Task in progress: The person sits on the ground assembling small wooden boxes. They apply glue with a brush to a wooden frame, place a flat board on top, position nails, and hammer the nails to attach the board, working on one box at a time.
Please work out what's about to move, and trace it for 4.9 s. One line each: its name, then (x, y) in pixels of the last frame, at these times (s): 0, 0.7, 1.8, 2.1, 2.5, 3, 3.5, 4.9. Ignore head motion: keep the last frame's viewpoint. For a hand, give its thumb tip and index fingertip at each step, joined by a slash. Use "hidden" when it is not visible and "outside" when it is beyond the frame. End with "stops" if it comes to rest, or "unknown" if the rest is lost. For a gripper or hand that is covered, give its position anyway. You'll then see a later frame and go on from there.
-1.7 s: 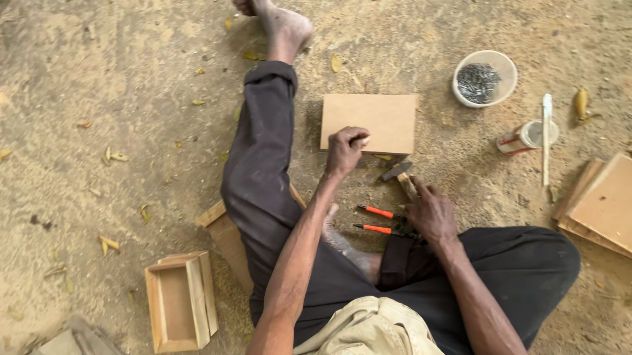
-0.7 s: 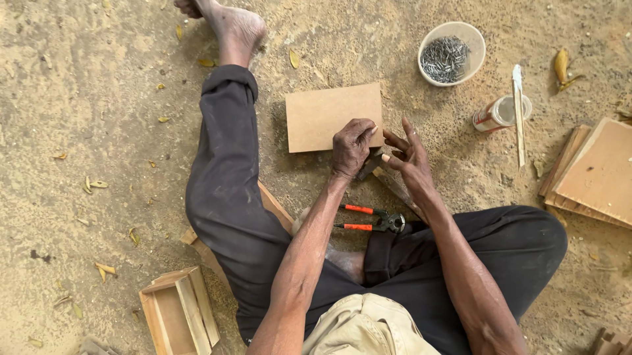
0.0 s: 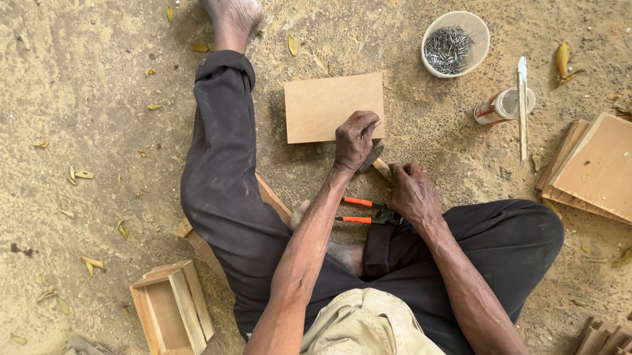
wooden-handled hammer: (389, 176) (413, 174) (417, 149) (406, 152) (407, 148) (422, 146) (420, 144) (407, 127)
wooden box frame topped with a flat tan board: (334, 107) (334, 107) (334, 107) (334, 107) (334, 107) (333, 108) (328, 97) (327, 93)
left hand: (378, 122)/(377, 118) (378, 124)/(379, 120) (378, 123)/(376, 113) (378, 122)/(375, 113) (378, 124)/(374, 114) (379, 136)/(372, 118) (368, 125)/(366, 108) (359, 117)/(371, 106)
right hand: (395, 190)/(392, 166) (418, 193)/(421, 170) (410, 176)/(431, 143) (405, 179)/(414, 153) (410, 176)/(415, 149) (424, 172)/(434, 148) (415, 173)/(429, 149) (412, 153)/(410, 130)

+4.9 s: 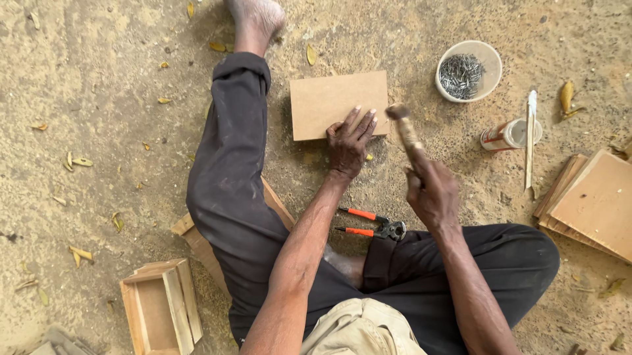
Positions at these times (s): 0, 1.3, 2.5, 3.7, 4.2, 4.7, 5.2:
wooden-handled hammer: (412, 144) (404, 148) (406, 148) (428, 150) stops
wooden box frame topped with a flat tan board: (339, 105) (338, 104) (337, 104) (333, 133) (344, 146) (345, 141) (340, 137)
left hand: (364, 129)/(376, 120) (369, 133)/(373, 121) (360, 132)/(373, 121) (348, 172)/(366, 120) (351, 184)/(369, 132) (351, 179)/(370, 127) (353, 170)/(375, 125)
right hand: (414, 170)/(414, 147) (405, 175)/(406, 151) (405, 175)/(409, 153) (401, 170)/(417, 144) (388, 169)/(380, 152) (389, 164)/(383, 148) (393, 163)/(394, 150)

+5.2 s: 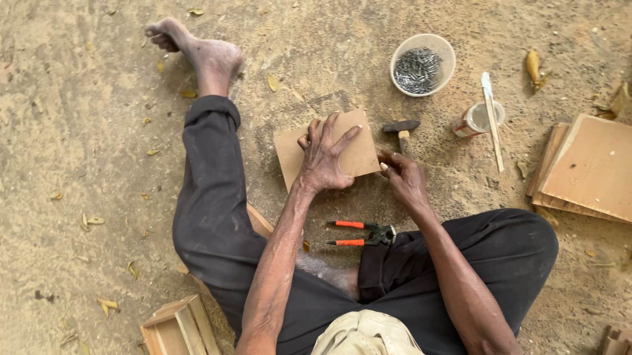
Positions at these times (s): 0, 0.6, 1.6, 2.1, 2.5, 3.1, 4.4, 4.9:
wooden-handled hammer: (405, 149) (408, 160) (392, 176) (399, 174) (394, 171) (398, 169) (416, 186) (416, 186)
wooden box frame topped with a flat tan board: (326, 150) (324, 148) (334, 142) (333, 143) (335, 141) (331, 139) (344, 134) (340, 125)
left hand: (347, 179)/(357, 131) (349, 176)/(356, 129) (361, 172)/(368, 126) (362, 170)/(366, 124) (361, 170)/(365, 125) (365, 168)/(366, 114) (314, 131)/(301, 116) (313, 135)/(302, 132)
right hand: (385, 164)/(385, 150) (405, 174)/(415, 158) (412, 189)/(406, 165) (409, 190)/(405, 165) (412, 188)/(408, 160) (409, 189)/(409, 160) (335, 156)/(333, 164) (350, 146)/(350, 151)

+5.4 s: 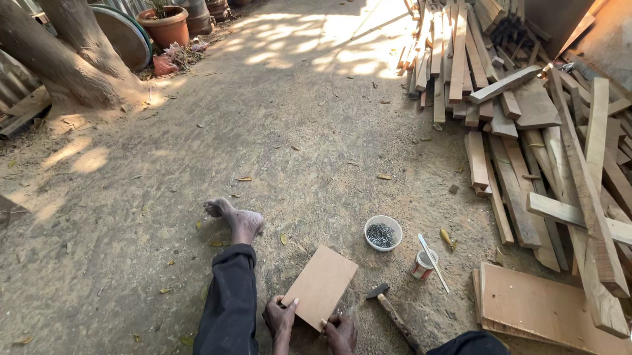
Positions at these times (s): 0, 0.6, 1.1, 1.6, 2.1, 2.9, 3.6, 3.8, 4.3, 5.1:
wooden box frame topped with a flat tan board: (320, 287) (316, 290) (310, 292) (319, 291) (321, 292) (322, 295) (317, 303) (316, 303) stops
left hand: (297, 299)/(285, 298) (293, 301)/(282, 300) (287, 301)/(277, 300) (291, 308)/(281, 305) (291, 307)/(280, 304) (287, 298)/(278, 293) (286, 300)/(278, 294) (284, 300)/(273, 295) (282, 301)/(272, 295) (280, 305)/(272, 302)
right hand: (322, 318)/(326, 321) (313, 327)/(318, 330) (310, 331)/(311, 336) (316, 335)/(318, 341) (316, 336)/(318, 344) (363, 296)/(364, 304) (353, 297)/(356, 290) (351, 296)/(354, 287) stops

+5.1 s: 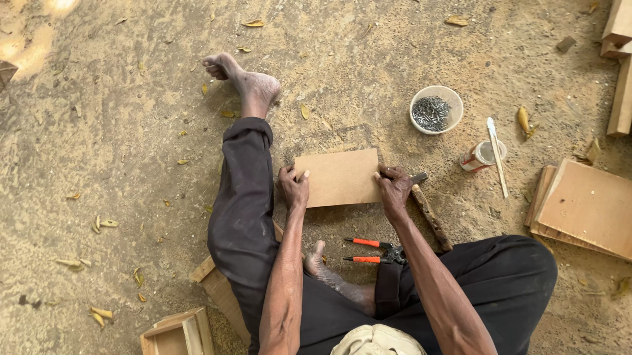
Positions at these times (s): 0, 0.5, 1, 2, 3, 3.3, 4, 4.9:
wooden-handled hammer: (429, 212) (423, 202) (408, 181) (403, 182) (407, 174) (410, 195) (410, 195) (406, 176)
left hand: (305, 174)/(297, 170) (316, 167)/(304, 165) (320, 169)/(302, 165) (321, 167)/(301, 162) (319, 166)/(304, 160) (315, 167)/(303, 161) (313, 169)/(297, 164) (319, 169)/(302, 165)
right hand: (377, 173)/(380, 163) (420, 211)/(429, 190) (401, 185)/(403, 182) (395, 186)/(400, 189) (387, 179)/(390, 172) (379, 169)/(383, 162) (381, 173)/(381, 171) (398, 185)/(402, 177)

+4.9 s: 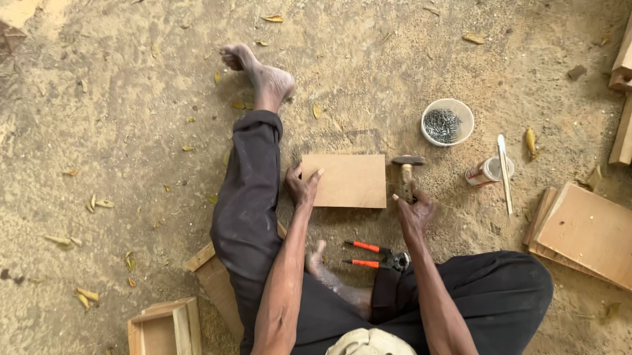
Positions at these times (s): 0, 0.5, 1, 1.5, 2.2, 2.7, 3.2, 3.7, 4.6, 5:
wooden-handled hammer: (408, 185) (401, 184) (413, 207) (407, 203) (414, 205) (419, 204) (428, 212) (428, 212) (422, 202) (421, 193)
small steel nail: hidden hidden hidden hidden (424, 136) (357, 166) (374, 168) (379, 168) hidden hidden
left hand: (321, 170)/(304, 164) (319, 171)/(300, 166) (326, 162)/(315, 152) (419, 132)/(427, 131) (423, 135)/(429, 127) (355, 162)/(358, 159) (370, 167)/(372, 166) (376, 168)/(376, 165) (378, 168)/(376, 156) (377, 167)/(373, 155)
right hand: (398, 194)/(402, 186) (395, 191)/(403, 185) (410, 220)/(422, 191) (386, 223)/(394, 192) (394, 227)/(404, 195) (396, 221)/(408, 192) (396, 201)/(411, 176) (394, 189)/(422, 163) (412, 223)/(426, 201) (406, 216)/(422, 208)

